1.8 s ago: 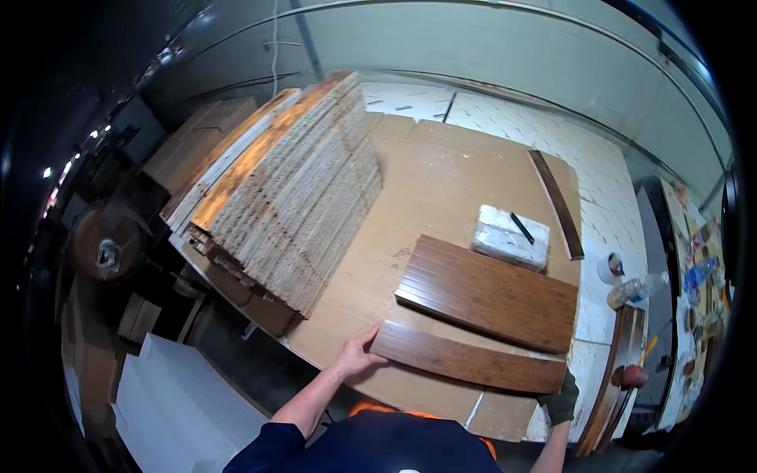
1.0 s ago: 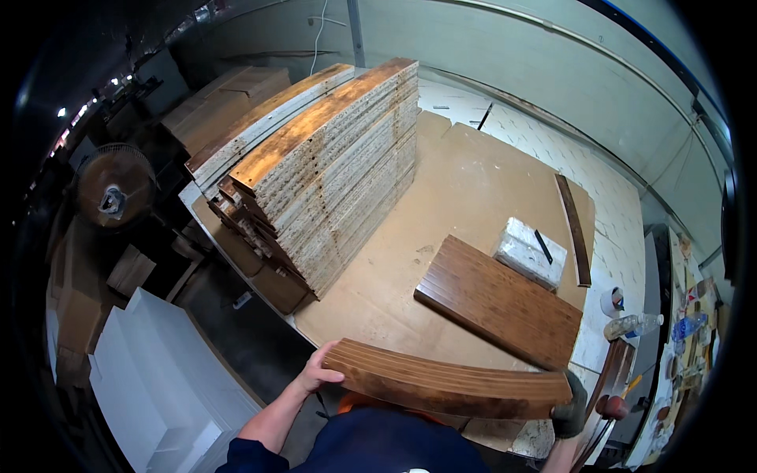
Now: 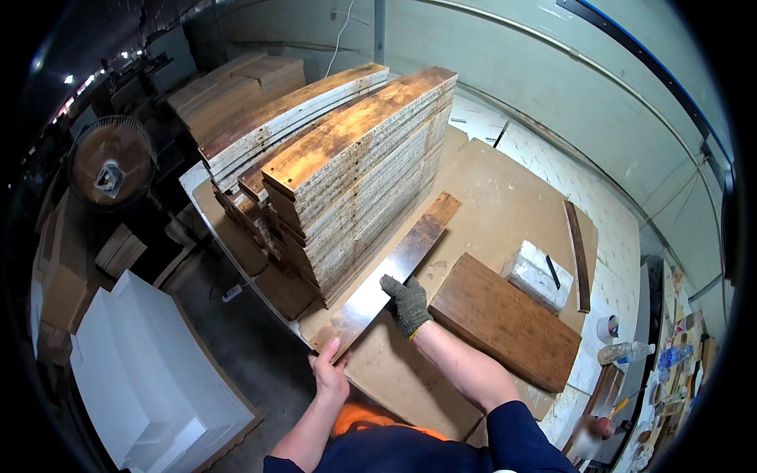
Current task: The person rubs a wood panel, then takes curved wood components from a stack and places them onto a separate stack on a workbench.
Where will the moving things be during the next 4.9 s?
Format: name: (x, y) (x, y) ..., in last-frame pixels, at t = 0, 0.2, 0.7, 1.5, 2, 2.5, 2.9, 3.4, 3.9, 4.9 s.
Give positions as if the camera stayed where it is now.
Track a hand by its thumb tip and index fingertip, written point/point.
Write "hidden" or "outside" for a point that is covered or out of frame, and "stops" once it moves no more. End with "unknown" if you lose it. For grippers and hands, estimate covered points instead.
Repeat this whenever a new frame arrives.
bundle of brown wooden slats: (390, 272) (392, 262) (391, 251) (412, 255) (365, 90) (352, 99) (350, 103) (356, 95) (359, 93) (357, 86)
left hand: (334, 341)/(325, 334) (342, 317)/(340, 315) (343, 303)/(340, 302) (349, 330)/(336, 316) (204, 217)/(254, 214) (230, 129)/(259, 186) (233, 128)/(264, 181) (246, 161)/(246, 188) (292, 191)/(263, 148) (295, 174)/(267, 155)
right hand: (384, 277)/(388, 273) (389, 260)/(390, 262) (387, 249)/(390, 250) (412, 256)/(411, 252) (391, 51)/(393, 66) (359, 57)/(370, 76) (352, 60)/(374, 77) (398, 76)/(410, 95) (413, 286)/(422, 294) (447, 342)/(447, 351)

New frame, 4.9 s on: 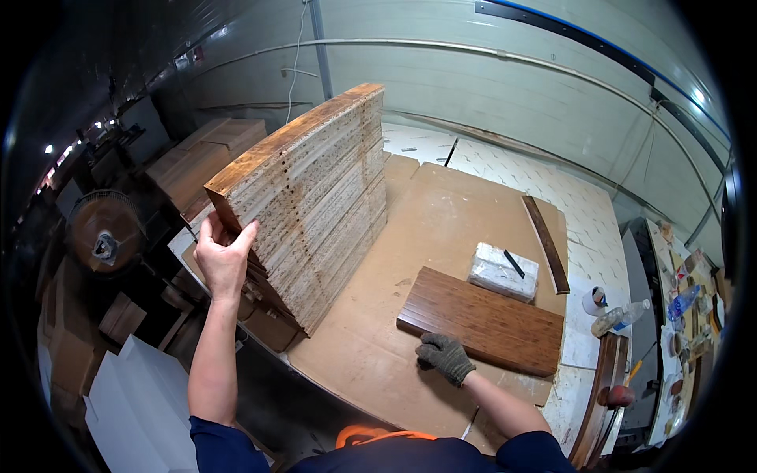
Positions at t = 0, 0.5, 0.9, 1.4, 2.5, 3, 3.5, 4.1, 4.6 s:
bundle of brown wooden slats: (478, 329) (478, 329) (478, 329) (478, 329) (478, 329) (481, 338) (477, 341) (479, 349) (476, 354)
left hand: (253, 223)/(231, 213) (254, 221)/(231, 209) (256, 218)/(233, 207) (253, 217)/(231, 206) (243, 210)/(200, 192) (411, 334)/(398, 291) (411, 338)/(404, 301) (411, 356)/(401, 320) (391, 362)/(389, 318)
right hand: (422, 348)/(425, 357) (414, 363)/(414, 359) (412, 367)/(411, 366) (416, 372)/(419, 377) (447, 371)/(451, 362) (531, 377)/(558, 354) (536, 370)/(556, 352) (537, 371)/(554, 349) (528, 376)/(552, 343)

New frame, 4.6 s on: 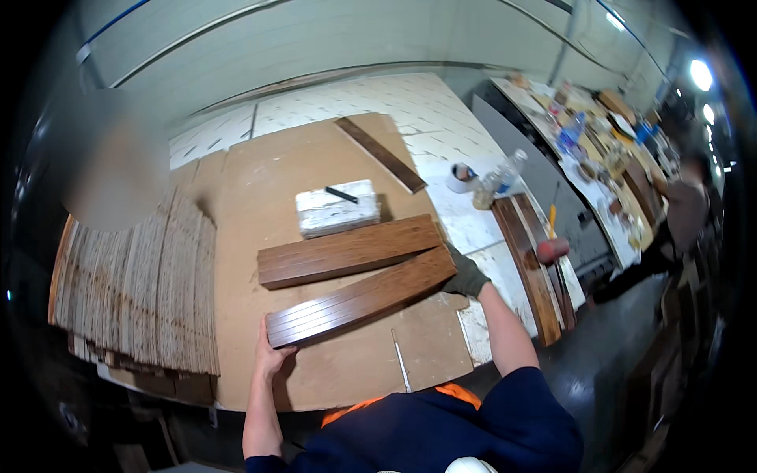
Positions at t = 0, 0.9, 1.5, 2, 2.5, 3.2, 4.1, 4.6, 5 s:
bundle of brown wooden slats: (364, 299) (373, 332) (337, 426) outside outside (102, 418) (89, 367) (82, 334) (80, 331)
left hand: (298, 352)/(269, 314) (297, 394)/(270, 359) outside outside outside (156, 471)/(156, 461) (135, 404)/(140, 397) (128, 361)/(142, 363) (128, 362)/(134, 360)
right hand: (435, 287)/(439, 244) (454, 318)/(449, 276) (390, 343)/(379, 302) (232, 440)/(228, 420) outside/(175, 456) (131, 404)/(138, 395) (163, 414)/(165, 401) (176, 419)/(176, 405) (182, 417)/(183, 403)

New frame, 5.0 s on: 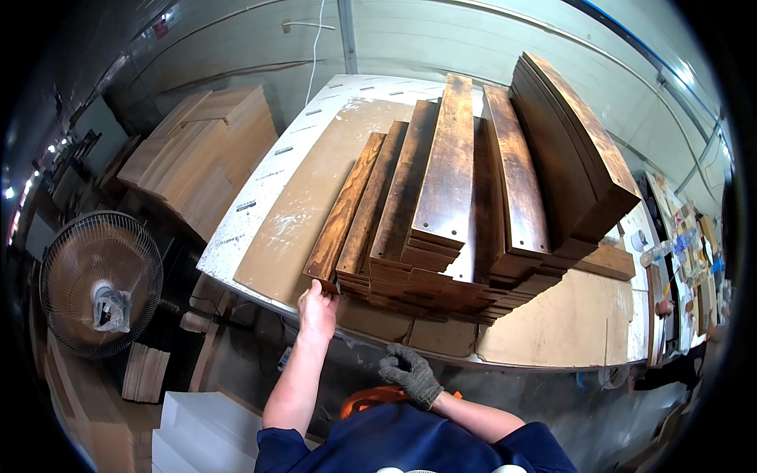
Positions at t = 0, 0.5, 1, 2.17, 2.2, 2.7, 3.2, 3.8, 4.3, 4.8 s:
bundle of brown wooden slats: (345, 206) (344, 239) stops
bundle of brown wooden slats: (606, 261) (606, 261) (606, 261) (606, 263) (609, 265) (619, 323) (567, 395) outside outside (272, 411)
left hand: (314, 277)/(324, 277) (304, 286)/(313, 284) (442, 389)/(436, 375) (533, 283)/(524, 243) (532, 290)/(525, 249) (519, 412)/(482, 370) (509, 458)/(467, 415) outside outside outside/(257, 459)
right hand: (386, 369)/(387, 351) (414, 388)/(421, 365) (590, 322)/(608, 310) (617, 293)/(622, 262) (618, 296)/(624, 264) (624, 333)/(624, 286) (605, 338)/(600, 313) (538, 379)/(522, 342) (480, 405)/(457, 369) (320, 325)/(321, 305)

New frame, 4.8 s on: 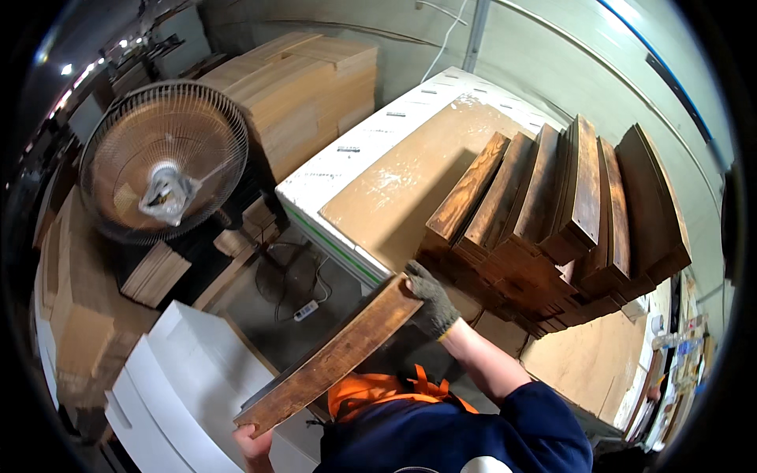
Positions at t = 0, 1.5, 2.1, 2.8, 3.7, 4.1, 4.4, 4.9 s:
bundle of brown wooden slats: (331, 357) (413, 220) (407, 221) (430, 209) (438, 192) (438, 191) (448, 181) (448, 181)
left hand: (257, 428)/(257, 404) (368, 290)/(369, 301) (395, 212)/(401, 222) (429, 201)/(437, 217) (441, 184)/(451, 202) (442, 182)/(443, 196) (461, 179)/(465, 184) (472, 197)/(476, 183)
right hand: (408, 283)/(403, 266) (378, 272)/(374, 270) (368, 279)/(369, 280) (370, 278)/(363, 280) (389, 257)/(386, 255) (388, 258)/(383, 256) (386, 261)/(377, 265) (423, 347)/(428, 341)

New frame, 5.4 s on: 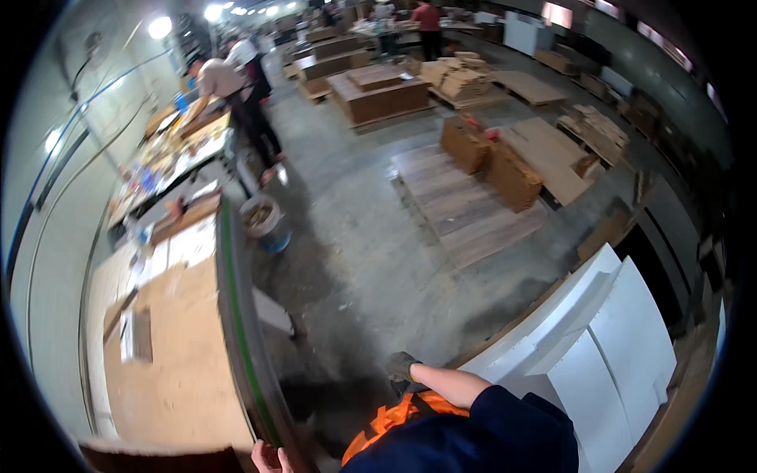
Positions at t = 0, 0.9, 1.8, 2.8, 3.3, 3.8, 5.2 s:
bundle of dark stained wooden slats: hidden (512, 172) (512, 172) (512, 172) (501, 181) (505, 180) (504, 196)
left hand: (278, 450)/(259, 442) (378, 254)/(373, 251) (370, 267)/(367, 272) (486, 175)/(479, 188) (495, 201)/(500, 211) (504, 199)/(511, 206) (512, 201)/(513, 203)
right hand: (390, 377)/(393, 377) (490, 377)/(494, 378) (536, 280)/(536, 285) (533, 236)/(531, 239) (517, 227)/(519, 224) (517, 230)/(517, 223) (527, 236)/(524, 239)

